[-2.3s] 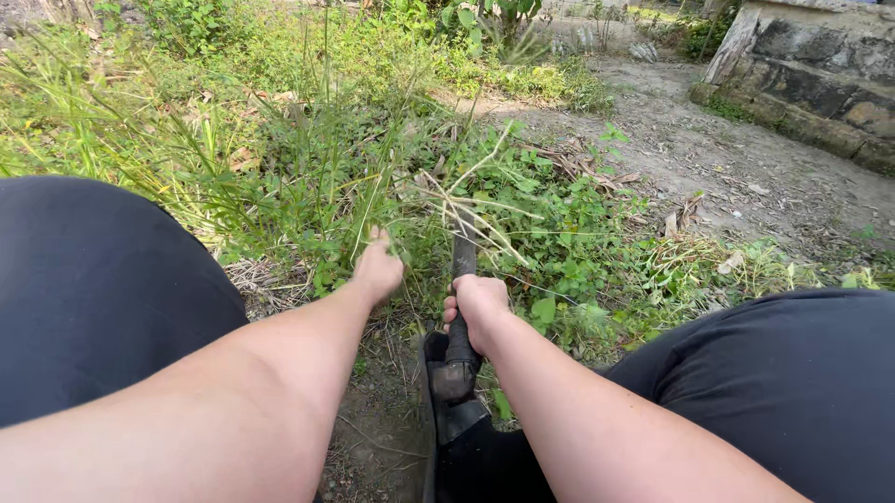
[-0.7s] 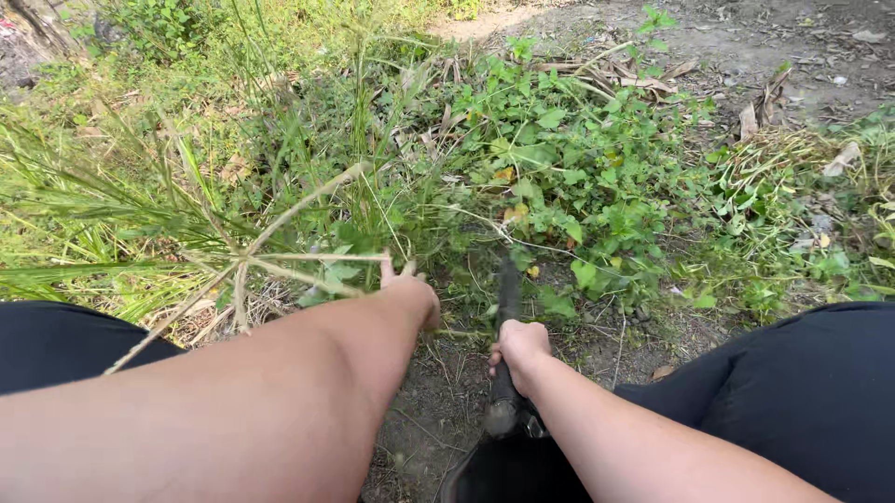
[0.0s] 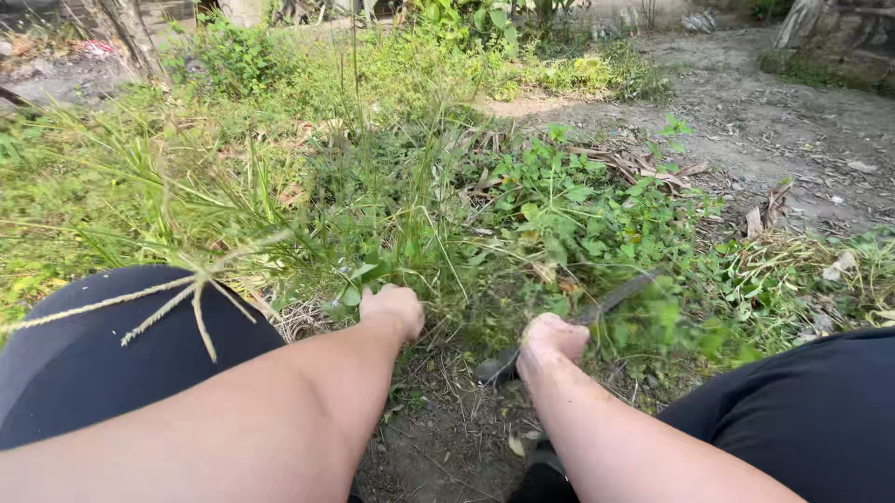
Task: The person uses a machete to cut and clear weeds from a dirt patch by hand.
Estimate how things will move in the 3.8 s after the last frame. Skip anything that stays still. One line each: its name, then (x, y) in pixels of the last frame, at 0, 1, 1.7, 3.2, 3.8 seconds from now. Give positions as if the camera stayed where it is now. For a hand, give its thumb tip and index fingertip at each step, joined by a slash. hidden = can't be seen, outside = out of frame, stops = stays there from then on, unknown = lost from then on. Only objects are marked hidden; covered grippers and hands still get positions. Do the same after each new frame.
dark machete: (579, 321) (515, 402) (573, 319) (512, 357) (490, 376)
bunch of long grass and leafy weeds: (350, 265) (358, 282) (358, 279) (378, 236) (340, 299)
left hand: (412, 318)/(407, 310) (400, 300)/(409, 294) (367, 304)/(376, 292) (486, 294)/(477, 246) (424, 325)/(403, 302)
right hand: (562, 320)/(558, 326) (510, 421)/(513, 422) (560, 327)/(557, 334) (509, 360)/(503, 370) (487, 391)/(485, 392)

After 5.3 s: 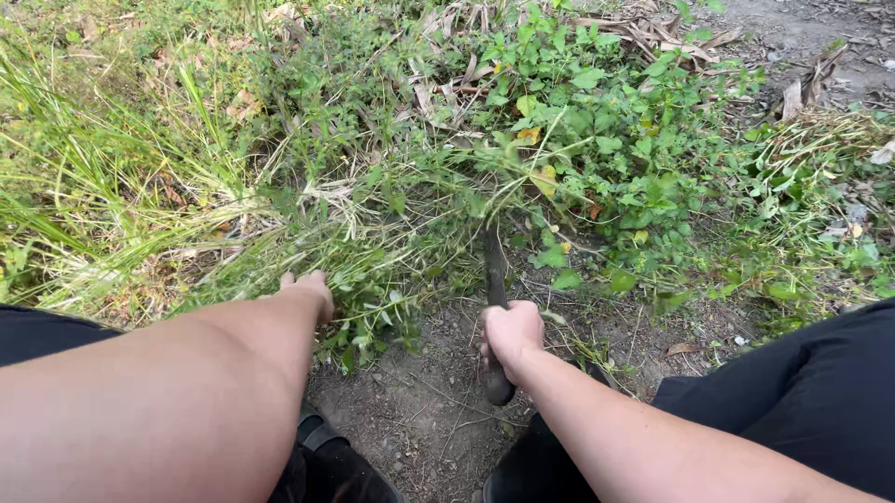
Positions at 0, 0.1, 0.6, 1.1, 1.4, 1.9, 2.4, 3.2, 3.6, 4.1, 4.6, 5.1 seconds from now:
dark machete: (496, 293) (489, 288) (486, 332) (531, 328) (578, 278) (584, 297) (547, 320) (581, 253) (538, 280) (587, 203) (554, 296) (554, 341)
bunch of long grass and leafy weeds: (329, 265) (328, 264) (310, 214) (124, 109) (320, 198) stops
left hand: (320, 325)/(321, 283) (318, 313)/(317, 281) (307, 308)/(305, 281) (323, 277)/(322, 247) (423, 216)/(422, 179) (542, 276)/(556, 245) (450, 336)/(448, 304) (486, 313)/(487, 263) (464, 291)/(468, 252) (469, 325)/(473, 301) (478, 303)/(474, 275) (483, 280)/(483, 266)
right hand: (489, 318)/(489, 326) (480, 304)/(479, 315) (485, 358)/(487, 378) (529, 350)/(528, 375) (567, 305)/(558, 328) (570, 306)/(561, 324) (526, 342)/(519, 355) (559, 279)/(551, 287) (532, 294)/(529, 308) (583, 224)/(569, 253) (559, 306)/(560, 335) (560, 350)/(561, 386)

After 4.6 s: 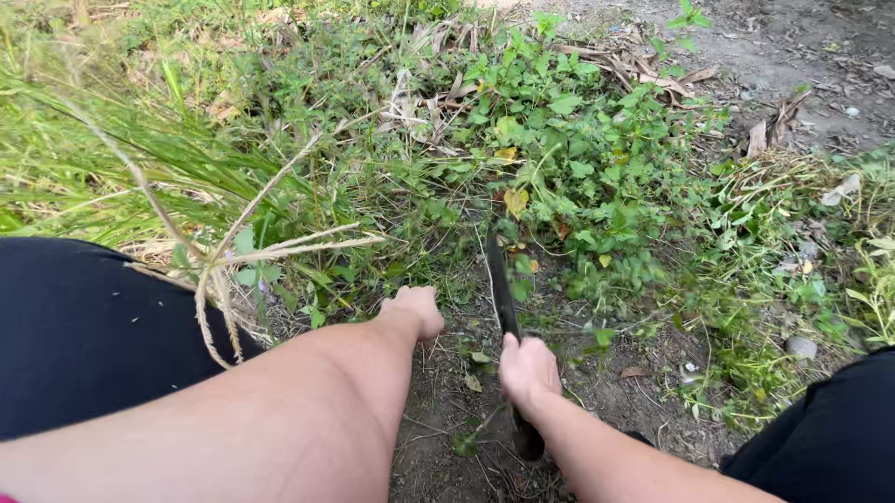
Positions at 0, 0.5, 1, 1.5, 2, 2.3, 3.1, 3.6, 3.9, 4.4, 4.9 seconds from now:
dark machete: (508, 324) (507, 368) (528, 347) (497, 348) (524, 324) (555, 269) (500, 355) (579, 343) (623, 184) (556, 273) (540, 300)
left hand: (432, 326)/(432, 298) (441, 303)/(442, 289) (482, 318)/(501, 292) (442, 277)/(449, 270) (432, 294)/(427, 293) (428, 310)/(431, 306) (422, 303)/(424, 295) (428, 304)/(435, 298) (433, 303)/(440, 298) (437, 311)/(442, 304) (430, 311)/(433, 304)
right hand: (511, 334)/(511, 363) (512, 378)/(510, 414) (533, 351)/(521, 379) (502, 350)/(504, 384) (522, 328)/(516, 355) (561, 270)/(541, 299) (501, 362)/(505, 399) (575, 341)/(560, 373) (602, 228)/(584, 245) (557, 283)/(542, 310) (545, 311)/(536, 338)

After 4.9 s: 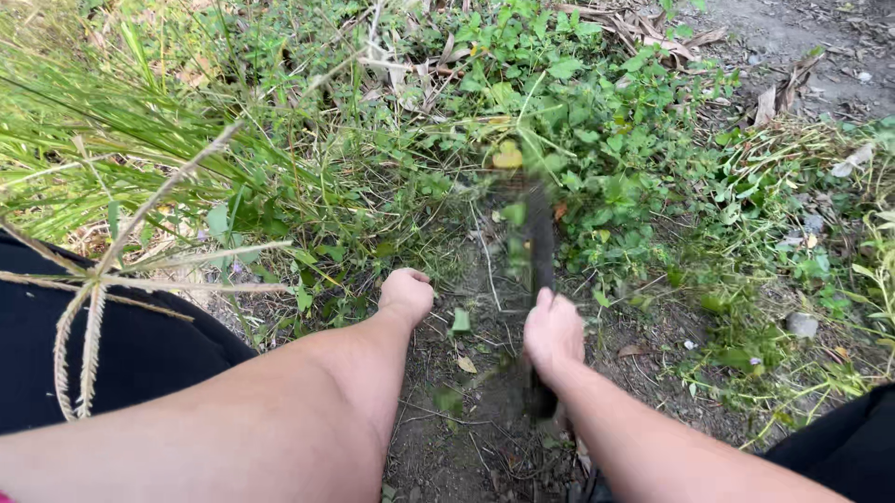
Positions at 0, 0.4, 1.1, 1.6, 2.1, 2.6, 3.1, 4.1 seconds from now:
dark machete: (543, 284) (508, 348) (586, 280) (587, 294) (561, 315) (539, 332) (536, 336) (525, 366)
left hand: (427, 294)/(430, 287) (423, 293)/(429, 286) (426, 296)/(431, 289) (428, 300)/(435, 294) (465, 306)/(472, 303) (449, 281)/(455, 251) (462, 282)/(449, 276) (366, 338)/(347, 324)
right hand: (548, 295)/(537, 323) (509, 349)/(511, 379) (579, 283)/(557, 301) (579, 289)/(555, 310) (554, 319)/(540, 342) (534, 338)/(525, 362) (531, 342)/(521, 366) (520, 392)/(519, 401)

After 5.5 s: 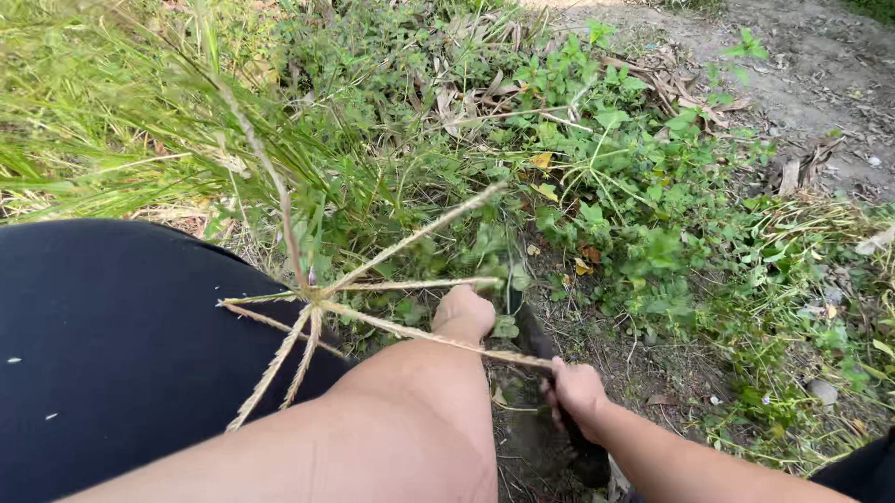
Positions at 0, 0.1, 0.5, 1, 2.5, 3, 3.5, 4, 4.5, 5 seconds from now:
dark machete: (545, 356) (569, 330) (553, 344) (542, 345) (563, 315) (553, 323) (548, 325) (527, 332) (528, 319) (523, 347)
bunch of long grass and leafy weeds: (350, 210) (350, 210) (350, 210) (350, 210) (372, 227) (371, 228) (350, 227) stops
left hand: (483, 307)/(476, 302) (479, 307)/(475, 300) (464, 313)/(445, 289) (471, 360)/(448, 318) (461, 274)/(458, 286) (463, 276)/(462, 289) (401, 278)/(399, 297) (381, 286)/(368, 292) (398, 303)/(385, 316) (401, 306)/(383, 317)
right hand: (554, 359)/(546, 391) (575, 332)/(557, 356) (559, 347)/(566, 372) (542, 350)/(546, 381) (568, 320)/(562, 348) (561, 330)/(563, 358) (552, 323)/(555, 351) (534, 333)/(534, 370) (530, 324)/(539, 357) (528, 351)/(540, 381)

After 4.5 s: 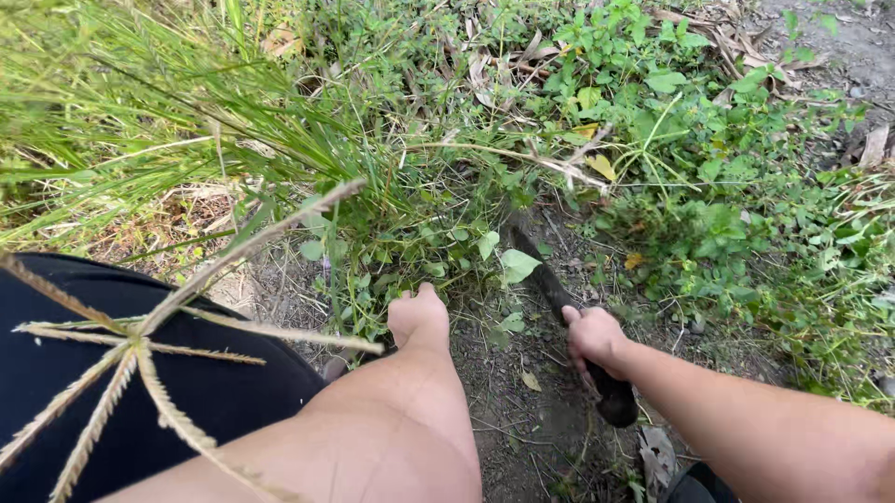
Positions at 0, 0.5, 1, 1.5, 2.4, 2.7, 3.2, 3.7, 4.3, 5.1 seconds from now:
dark machete: (562, 305) (556, 334) (537, 363) (581, 336) (606, 335) (609, 348) (626, 328) (585, 330) (595, 336) (553, 361)
bunch of long grass and leafy weeds: (371, 210) (374, 210) (375, 205) (374, 198) (370, 180) (370, 180) (381, 192) stops
left hand: (424, 285)/(411, 298) (427, 288)/(409, 298) (456, 298)/(427, 280) (476, 326)/(465, 320) (527, 308)/(499, 267) (555, 330)/(522, 294) (426, 247)/(431, 254) (397, 266)/(407, 264) (408, 265)/(410, 272) (411, 258)/(407, 270)
right hand: (563, 310)/(573, 345) (561, 338)/(573, 370) (541, 370)/(551, 408) (586, 330)/(588, 357) (610, 342)/(603, 371) (610, 358)/(606, 383) (628, 328)/(607, 354) (588, 328)/(569, 358) (593, 335)/(574, 367) (567, 370)/(576, 394)

